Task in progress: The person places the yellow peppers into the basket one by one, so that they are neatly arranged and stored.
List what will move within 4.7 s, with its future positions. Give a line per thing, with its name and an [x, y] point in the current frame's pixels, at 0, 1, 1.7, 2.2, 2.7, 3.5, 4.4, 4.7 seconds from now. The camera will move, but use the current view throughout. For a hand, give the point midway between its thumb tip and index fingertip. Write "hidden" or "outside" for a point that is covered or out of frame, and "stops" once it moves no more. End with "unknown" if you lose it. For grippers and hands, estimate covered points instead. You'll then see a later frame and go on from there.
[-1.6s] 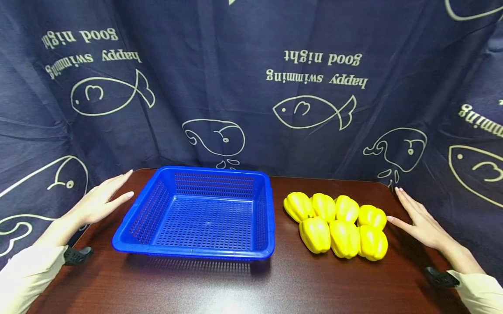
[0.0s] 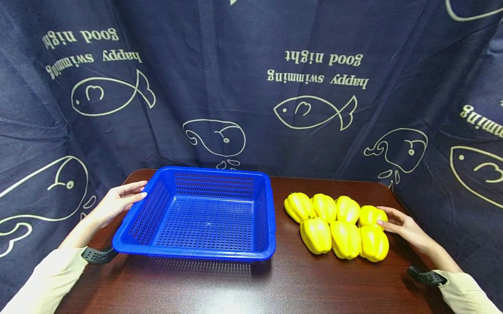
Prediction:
yellow bell pepper: [373, 218] [373, 218] [375, 218] [382, 212] [382, 206] [369, 198] [325, 198] [310, 197]
right hand: [380, 217] [380, 217] [382, 216] [391, 210] [391, 203] [374, 196] [331, 193] [314, 192]

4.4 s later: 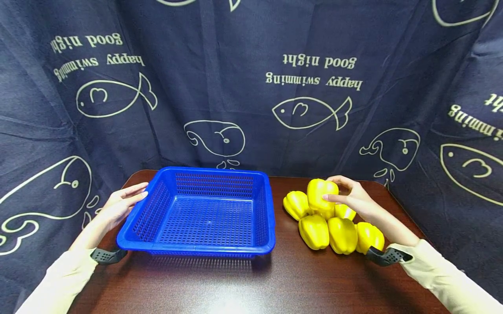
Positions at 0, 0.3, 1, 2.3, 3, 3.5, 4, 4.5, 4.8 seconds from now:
yellow bell pepper: [322, 194] [307, 194] [269, 191] [219, 188] [199, 190] [190, 192] [184, 195] [179, 195] [179, 196]
right hand: [328, 190] [311, 190] [272, 185] [220, 183] [198, 186] [189, 189] [182, 192] [178, 193] [177, 193]

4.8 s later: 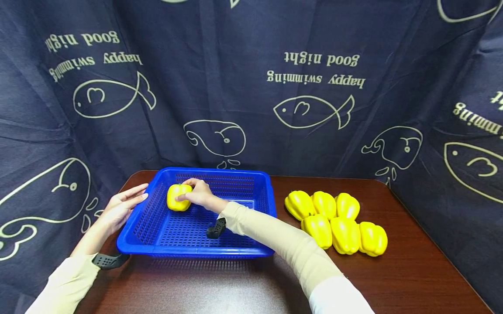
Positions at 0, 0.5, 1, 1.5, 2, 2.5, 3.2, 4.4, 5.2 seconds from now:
right hand: [177, 195] [175, 195] [176, 193] [179, 192] [181, 188] [188, 181] [196, 175] [240, 175] [270, 181]

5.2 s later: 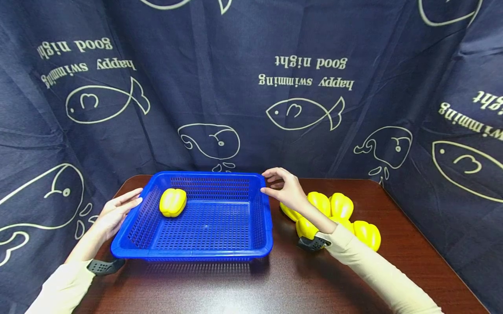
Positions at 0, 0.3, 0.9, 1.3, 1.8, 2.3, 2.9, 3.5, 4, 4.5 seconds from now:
right hand: [263, 183] [279, 183] [311, 185] [332, 188] [355, 194] [369, 204] [377, 212] [381, 222] [373, 228] [370, 230]

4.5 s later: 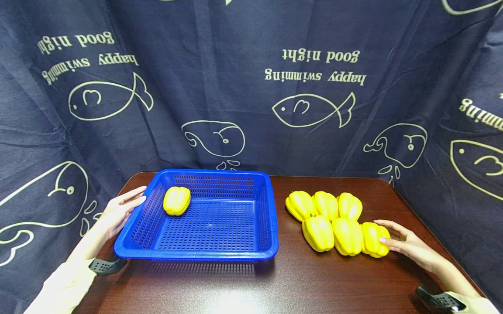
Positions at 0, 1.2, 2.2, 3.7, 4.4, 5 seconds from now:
yellow bell pepper: [376, 240] [375, 240] [381, 237] [352, 206] [300, 193] [262, 185]
right hand: [380, 232] [385, 237] [396, 233] [366, 202] [312, 187] [273, 177]

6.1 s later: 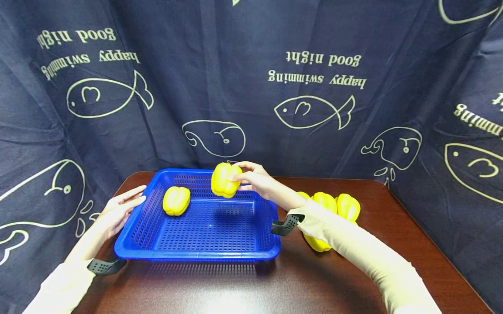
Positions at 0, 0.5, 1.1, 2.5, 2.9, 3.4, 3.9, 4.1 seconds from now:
yellow bell pepper: [226, 180] [210, 185] [202, 193] [200, 201] stops
right hand: [231, 174] [213, 178] [204, 188] [200, 197] stops

